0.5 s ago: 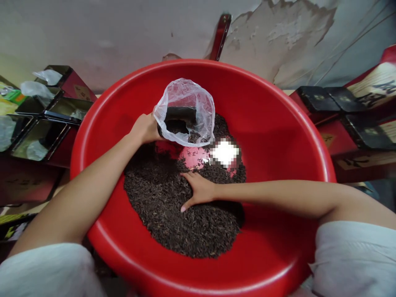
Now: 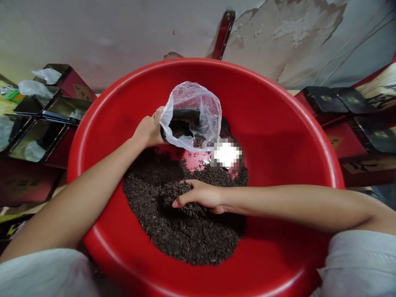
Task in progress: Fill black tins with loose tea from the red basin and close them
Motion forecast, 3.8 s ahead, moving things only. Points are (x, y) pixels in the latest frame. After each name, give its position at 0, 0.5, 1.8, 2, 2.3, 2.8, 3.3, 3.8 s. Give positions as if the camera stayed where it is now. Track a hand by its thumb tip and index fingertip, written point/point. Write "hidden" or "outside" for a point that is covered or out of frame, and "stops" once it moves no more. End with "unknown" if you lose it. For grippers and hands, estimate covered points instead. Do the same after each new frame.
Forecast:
right hand: (174, 209)/(174, 199) (208, 117)/(195, 128) (182, 200)/(183, 175) (187, 211)/(184, 192) (205, 232)/(190, 199) (205, 236)/(191, 205) (188, 214)/(186, 206) (195, 163)/(191, 164)

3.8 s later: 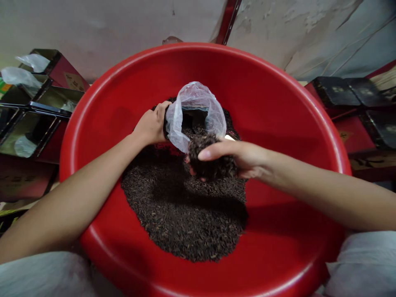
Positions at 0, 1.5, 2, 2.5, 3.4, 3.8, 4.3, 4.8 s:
black tin with plastic liner: (191, 122) (191, 106) (181, 101) (172, 97) (157, 66) (156, 54) (168, 64) (184, 104)
left hand: (173, 136)/(173, 106) (183, 136)/(165, 105) unknown
right hand: (197, 160)/(192, 161) (211, 103)/(218, 110) (241, 78)/(233, 101) (210, 118)/(222, 112) (173, 147)/(169, 146) (177, 107)/(183, 101) (154, 167)/(150, 148) (185, 188)/(182, 178)

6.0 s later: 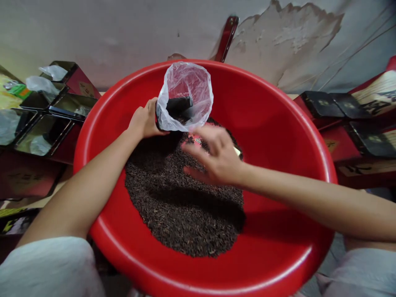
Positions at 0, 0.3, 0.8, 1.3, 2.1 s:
black tin with plastic liner: (182, 106) (181, 105) (183, 104) (183, 104) (192, 124)
left hand: (169, 132)/(160, 102) (169, 133)/(161, 102) (170, 132)/(160, 101) (170, 133)/(159, 102) (174, 141)/(172, 112)
right hand: (186, 168)/(179, 149) (184, 169)/(189, 145) (193, 212)/(177, 179) (201, 221)/(182, 188) (200, 181)/(193, 173)

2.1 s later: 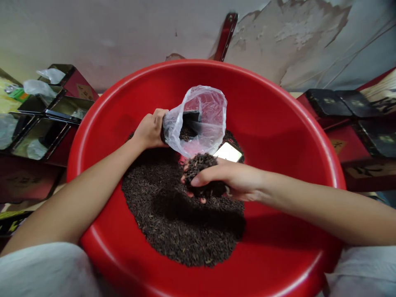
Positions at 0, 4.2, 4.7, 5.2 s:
right hand: (194, 187)/(187, 179) (213, 140)/(202, 124) (207, 130)/(202, 130) (185, 180)/(191, 161)

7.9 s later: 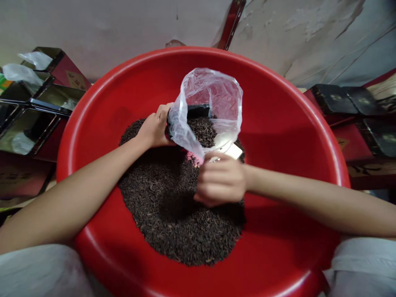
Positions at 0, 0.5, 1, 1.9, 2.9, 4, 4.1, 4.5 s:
black tin with plastic liner: (198, 121) (198, 117) (196, 103) (201, 130) (196, 120) (195, 129) (194, 130) (196, 137)
left hand: (178, 142)/(178, 109) (178, 141)/(176, 107) (184, 137)/(169, 106) (176, 142)/(178, 114) (178, 139)/(173, 106) unknown
right hand: (191, 198)/(200, 192) (157, 164)/(157, 148) (147, 174)/(152, 160) (203, 223)/(188, 197) (195, 238)/(179, 187) (188, 216)/(185, 205) (189, 222)/(186, 212) (221, 174)/(199, 165)

